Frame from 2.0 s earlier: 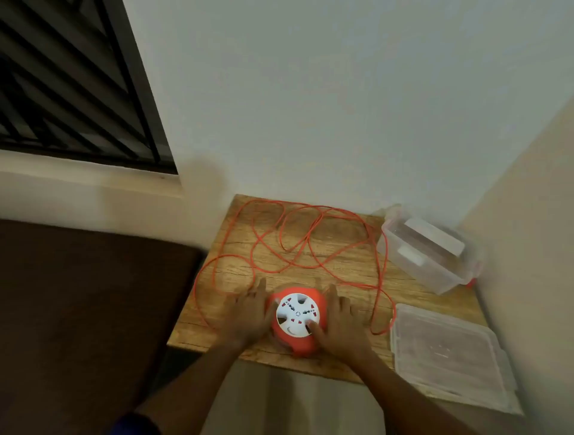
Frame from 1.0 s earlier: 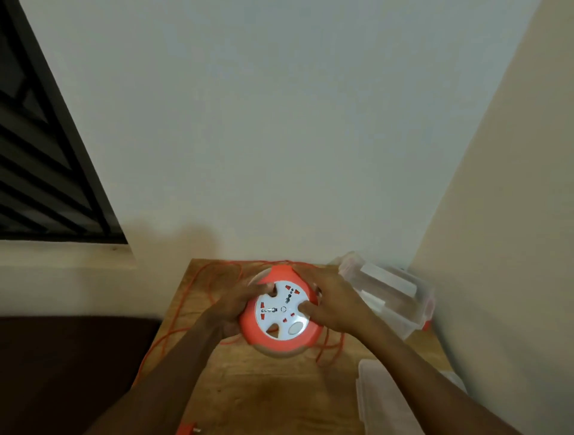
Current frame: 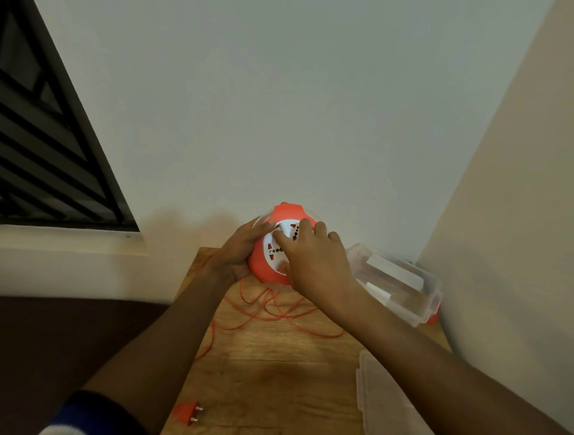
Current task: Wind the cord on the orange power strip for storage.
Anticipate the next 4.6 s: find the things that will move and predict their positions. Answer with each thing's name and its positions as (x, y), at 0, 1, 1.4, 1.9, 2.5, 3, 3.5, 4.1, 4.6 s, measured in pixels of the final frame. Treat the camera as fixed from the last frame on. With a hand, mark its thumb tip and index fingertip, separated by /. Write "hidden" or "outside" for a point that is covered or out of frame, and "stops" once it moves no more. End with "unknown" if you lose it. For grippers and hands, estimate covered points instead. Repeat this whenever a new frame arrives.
round orange and white power strip reel with cord: (286, 246) (272, 261) (281, 264) (292, 257) (286, 261) (295, 253) (295, 256) (298, 253) (295, 249)
left hand: (279, 223)/(287, 219) (261, 234)/(271, 228) (272, 236)/(277, 226) (284, 230)/(289, 221) (281, 232)/(290, 223) (284, 226)/(290, 218) (285, 231)/(290, 220) (291, 229)/(297, 219) (286, 223)/(292, 216)
right hand: (291, 259)/(281, 224) (285, 283)/(264, 253) (282, 280)/(260, 248) (276, 256)/(299, 247) (293, 269)/(267, 254) (277, 251)/(299, 224) (301, 274)/(274, 259) (288, 263)/(298, 231) (308, 271)/(291, 256)

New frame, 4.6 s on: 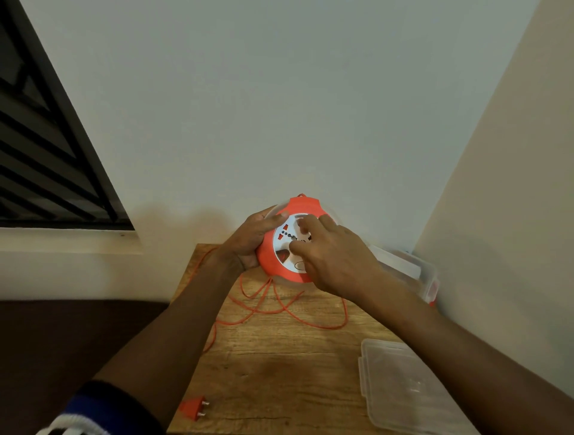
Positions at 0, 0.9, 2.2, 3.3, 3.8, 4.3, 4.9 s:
right hand: (312, 262)/(294, 248) (290, 254)/(305, 221) (302, 254)/(308, 238) (297, 255)/(311, 226) (319, 259)/(291, 248) (295, 253)/(302, 221) (307, 268)/(284, 252)

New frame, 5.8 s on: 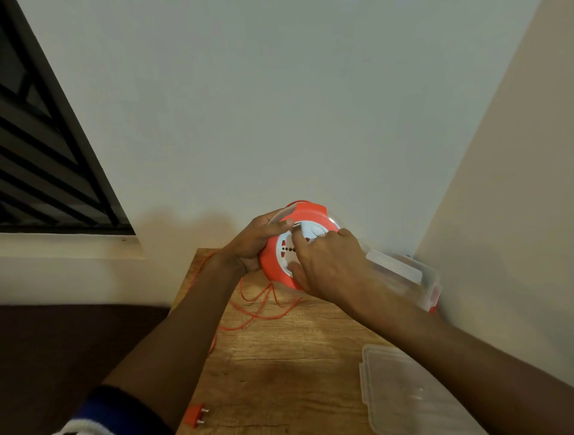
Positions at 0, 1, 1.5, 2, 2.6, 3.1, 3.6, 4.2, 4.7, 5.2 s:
round orange and white power strip reel with cord: (301, 247) (296, 254) (294, 247) (292, 251) (292, 252) (293, 256) (292, 257) (293, 253) (292, 256) (291, 257)
left hand: (293, 223)/(297, 211) (291, 229)/(295, 215) (284, 222)/(287, 210) (290, 232)/(297, 219) (285, 226)/(292, 220) (288, 226)/(291, 213) (286, 229)/(289, 216) (282, 226)/(286, 215) (282, 228)/(288, 215) (284, 229)/(290, 217)
right hand: (292, 261)/(297, 226) (307, 278)/(285, 247) (303, 265)/(297, 241) (301, 273)/(280, 256) (291, 266)/(300, 236) (307, 274)/(283, 267) (300, 277)/(271, 267) (292, 267)/(281, 233) (303, 276)/(287, 275) (304, 279)/(275, 272)

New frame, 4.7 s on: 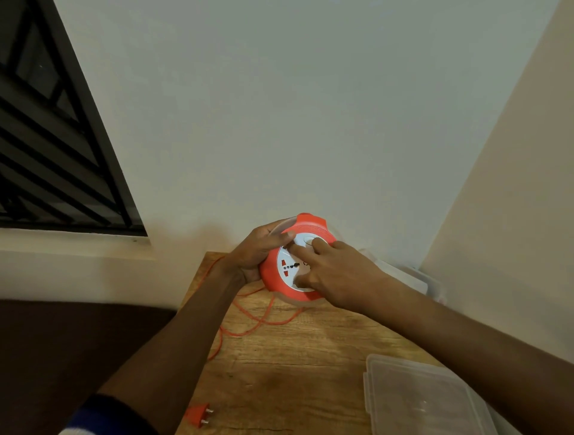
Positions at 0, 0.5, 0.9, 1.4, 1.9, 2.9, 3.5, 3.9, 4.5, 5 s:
right hand: (313, 280)/(296, 278) (313, 283)/(285, 274) (292, 261)/(296, 228) (307, 273)/(286, 263) (318, 282)/(292, 255) (316, 283)/(291, 272) (295, 275)/(305, 242) (314, 279)/(294, 264) (310, 273)/(281, 252) (312, 283)/(303, 263)

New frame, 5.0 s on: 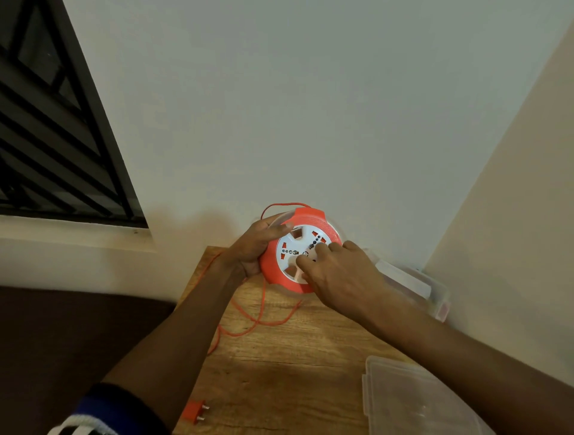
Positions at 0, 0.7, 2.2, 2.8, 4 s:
left hand: (293, 227)/(299, 216) (299, 223)/(302, 212) (296, 221)/(304, 210) (293, 223)/(299, 212) (300, 213)/(307, 203)
right hand: (315, 283)/(307, 262) (314, 273)/(289, 259) (313, 263)/(294, 251) (315, 272)/(303, 258) (317, 256)/(291, 237)

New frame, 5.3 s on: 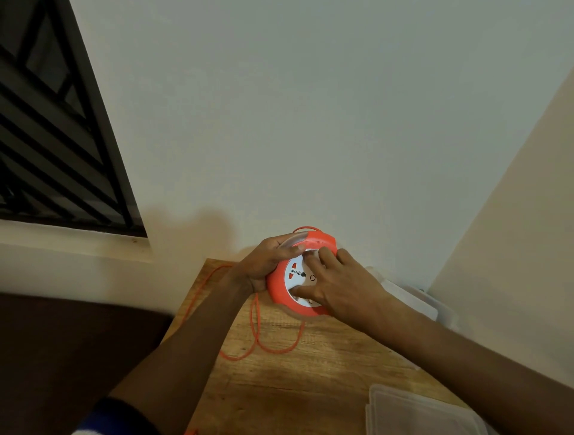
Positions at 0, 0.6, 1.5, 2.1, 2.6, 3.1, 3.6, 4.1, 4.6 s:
left hand: (306, 245)/(313, 234) (304, 244)/(309, 232) (304, 243)/(311, 231) (306, 243)/(309, 232) (298, 240)/(304, 231) (294, 250)/(304, 240) (293, 256)/(296, 244) (281, 254)/(287, 242) (291, 259)/(299, 249)
right hand: (319, 300)/(294, 283) (310, 269)/(308, 244) (316, 287)/(293, 273) (310, 293)/(296, 254) (303, 290)/(314, 240) (312, 301)/(284, 281) (286, 298)/(299, 257) (295, 302)/(295, 260) (305, 305)/(282, 266)

